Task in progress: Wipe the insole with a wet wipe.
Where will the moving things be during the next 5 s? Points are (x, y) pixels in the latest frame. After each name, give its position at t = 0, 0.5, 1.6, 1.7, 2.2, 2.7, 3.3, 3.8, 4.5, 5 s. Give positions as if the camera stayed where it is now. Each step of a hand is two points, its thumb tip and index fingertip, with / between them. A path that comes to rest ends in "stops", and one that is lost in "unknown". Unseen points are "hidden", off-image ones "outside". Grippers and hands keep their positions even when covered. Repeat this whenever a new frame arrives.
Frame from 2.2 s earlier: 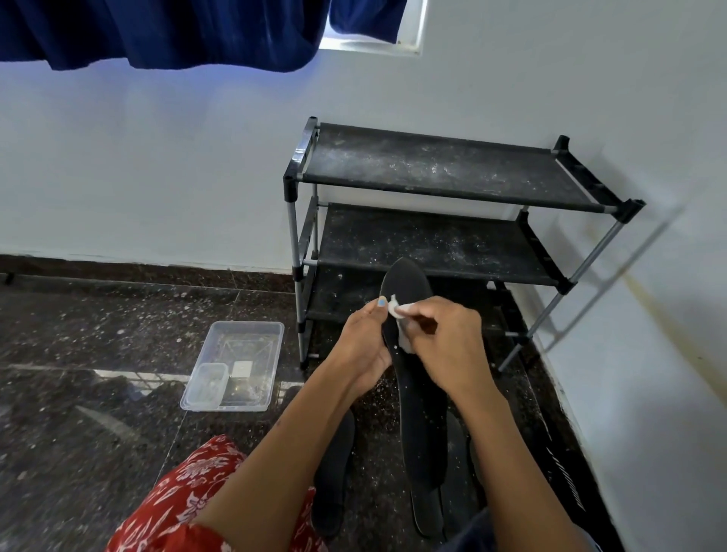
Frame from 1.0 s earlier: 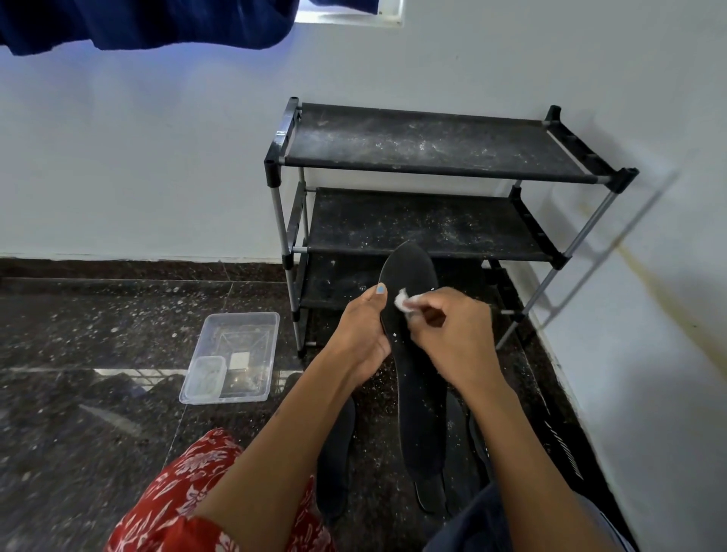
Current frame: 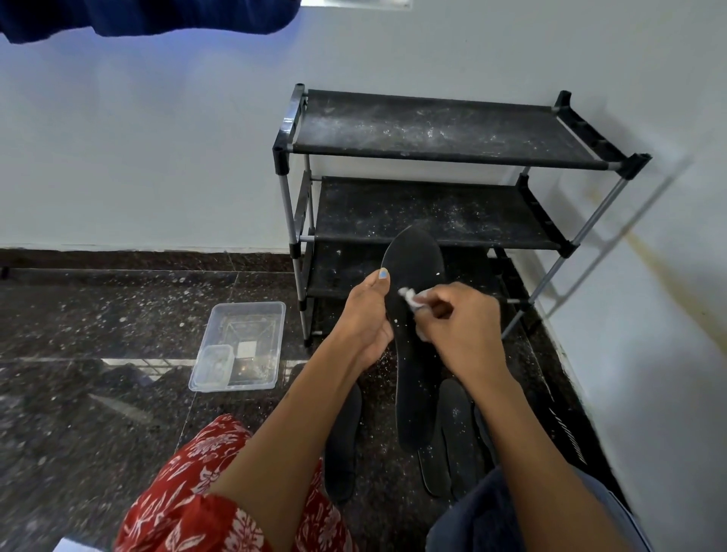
black insole: (416, 339) (413, 336) (415, 318) (413, 322) (415, 317) (412, 309) (416, 326) (417, 327) (413, 323) (408, 323)
white wet wipe: (410, 299) (400, 301) (394, 317) (403, 301) (393, 318) (402, 296) (420, 284) (420, 289) (439, 272) (406, 291)
right hand: (419, 307)/(414, 295) (407, 310)/(403, 296) (399, 317)/(392, 306) (413, 307)/(407, 297) (403, 321)/(393, 311) (416, 304)/(407, 293) (427, 297)/(421, 282) (431, 300)/(424, 286) (443, 286)/(440, 272) (417, 303)/(409, 293)

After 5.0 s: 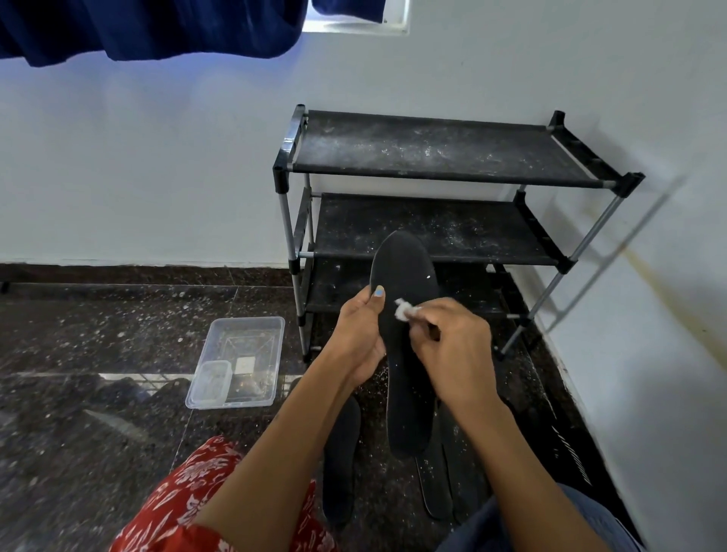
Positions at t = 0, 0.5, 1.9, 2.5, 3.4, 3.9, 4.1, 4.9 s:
black insole: (406, 341) (404, 342) (413, 345) (381, 366) (391, 386) (382, 369) (394, 368) (389, 439)
white wet wipe: (403, 310) (405, 307) (420, 290) (390, 298) (392, 293) (370, 317) (383, 322) (403, 403)
left hand: (382, 290)/(407, 287) (380, 286)/(406, 284) (386, 289)/(414, 291) (361, 305)/(387, 306) (374, 313)/(401, 317) (362, 299)/(390, 304) (376, 310)/(403, 320) (361, 400)/(395, 395)
right hand: (415, 321)/(407, 312) (415, 324)/(406, 310) (429, 302)/(424, 291) (400, 311)/(395, 308) (402, 305)/(395, 295) (380, 333)/(367, 319) (396, 334)/(385, 320) (408, 429)/(409, 416)

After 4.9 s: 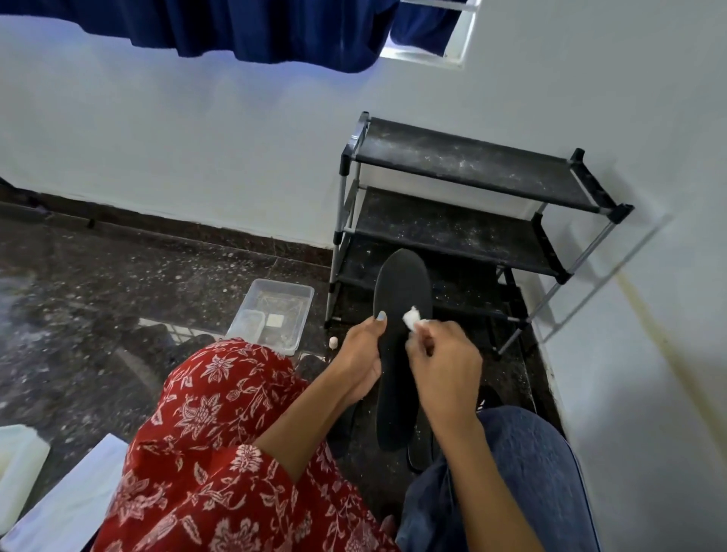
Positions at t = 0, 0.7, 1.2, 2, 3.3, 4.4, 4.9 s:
black insole: (398, 347) (395, 340) (387, 332) (391, 323) (401, 334) (404, 343) (397, 337)
white wet wipe: (412, 319) (418, 319) (369, 342) (399, 334) (424, 310) (424, 304) (387, 329)
left hand: (383, 316)/(406, 321) (380, 309)/(401, 313) (372, 309)/(387, 311) (373, 304)/(392, 305) (389, 308)/(412, 313) (389, 313)/(419, 332) (385, 308)/(412, 326)
right hand: (413, 335)/(415, 328) (422, 333)/(420, 322) (372, 355)/(365, 346) (403, 349)/(401, 338) (428, 326)/(428, 315) (430, 313)/(438, 296) (388, 340)/(401, 317)

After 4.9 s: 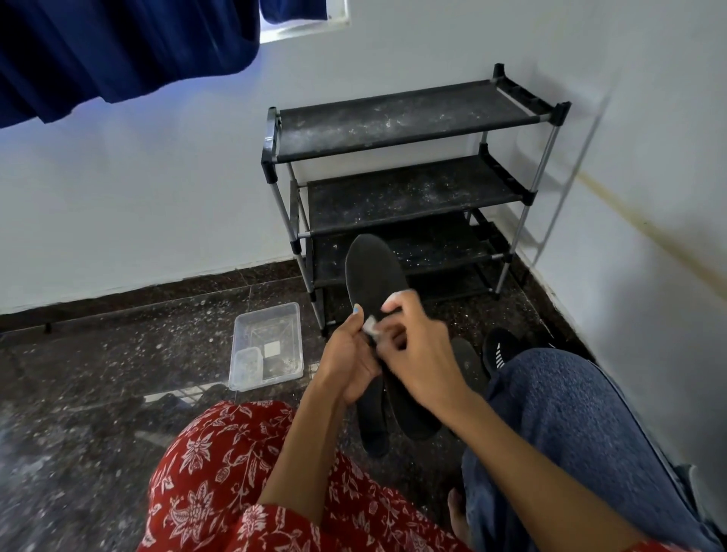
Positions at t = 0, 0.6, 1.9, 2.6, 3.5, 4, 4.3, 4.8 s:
black insole: (386, 330) (380, 317) (383, 319) (368, 311) (358, 303) (358, 302) (373, 310) (394, 325)
white wet wipe: (371, 328) (376, 337) (378, 324) (365, 352) (387, 328) (365, 347) (374, 319) (414, 280)
left hand: (363, 305)/(397, 313) (364, 311)/(384, 327) (371, 314)/(390, 306) (361, 310)/(377, 306) (349, 304)/(366, 299) (351, 303)/(367, 300) (369, 315)/(387, 307) (388, 323)/(404, 310)
right hand: (378, 338)/(381, 311) (372, 344)/(368, 330) (385, 340)/(373, 329) (372, 367)/(360, 360) (398, 345)/(388, 335) (378, 357)/(367, 352) (387, 333)/(376, 322) (423, 294)/(417, 284)

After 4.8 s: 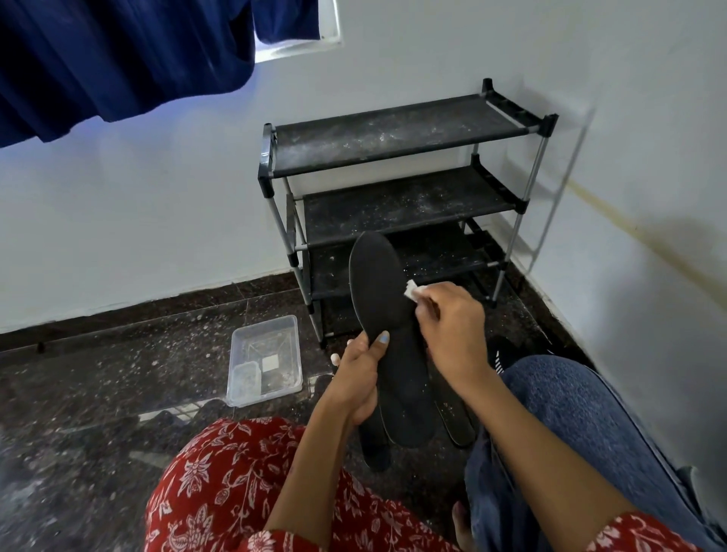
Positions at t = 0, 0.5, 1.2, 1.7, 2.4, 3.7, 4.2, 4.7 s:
black insole: (393, 336) (389, 337) (363, 314) (354, 298) (341, 291) (324, 286) (321, 286) (334, 288)
white wet wipe: (412, 290) (396, 313) (380, 337) (380, 342) (376, 349) (368, 366) (370, 370) (360, 367)
left hand: (387, 333)/(403, 320) (381, 328)/(402, 325) (359, 316)/(382, 316) (355, 317)/(369, 307) (343, 313)/(353, 301) (332, 307)/(336, 294) (328, 305)/(333, 292) (339, 309)/(360, 300)
right hand: (421, 303)/(415, 294) (407, 328)/(395, 316) (391, 351)/(382, 340) (389, 356)/(379, 346) (384, 364)/(377, 357) (376, 378)/(366, 368) (379, 381)/(371, 374) (367, 376)/(354, 364)

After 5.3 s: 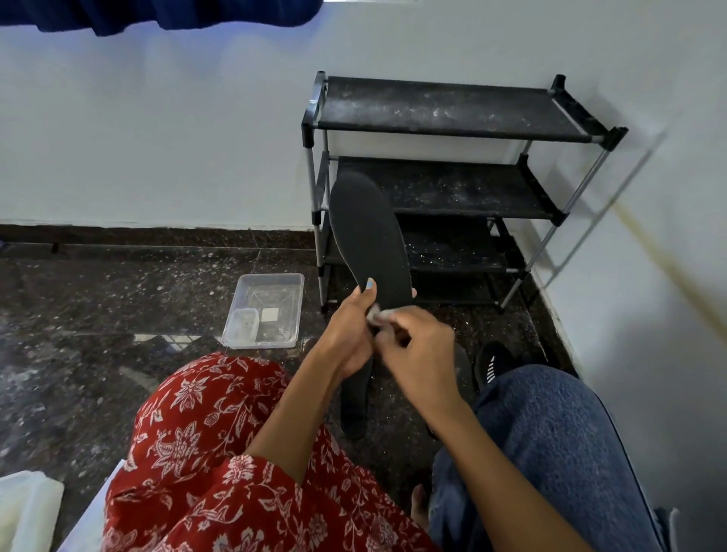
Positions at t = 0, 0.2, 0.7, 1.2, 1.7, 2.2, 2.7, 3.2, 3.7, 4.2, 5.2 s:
black insole: (377, 259) (380, 274) (379, 291) (399, 287) (402, 300) (402, 299) (409, 313) (393, 312) (386, 312) (390, 338) (394, 389)
white wet wipe: (376, 315) (396, 303) (387, 319) (393, 294) (424, 280) (392, 305) (427, 267) (416, 295) (385, 329) (414, 352) (405, 385)
left hand: (372, 284)/(395, 284) (376, 286)/(398, 287) (368, 276)/(396, 279) (384, 288)/(404, 286) (389, 290)/(414, 284) (392, 289)/(411, 289) (394, 295)/(418, 285) (379, 293)/(401, 285) (368, 302)/(384, 291) (374, 325)/(388, 321) (389, 400)/(385, 395)
right hand: (382, 328)/(374, 314) (405, 316)/(398, 303) (395, 332)/(385, 318) (401, 309)/(394, 295) (428, 297)/(423, 285) (394, 315)/(387, 305) (433, 283)/(428, 272) (422, 311)/(414, 297) (393, 344)/(385, 334) (411, 347)/(410, 340) (401, 381)/(404, 384)

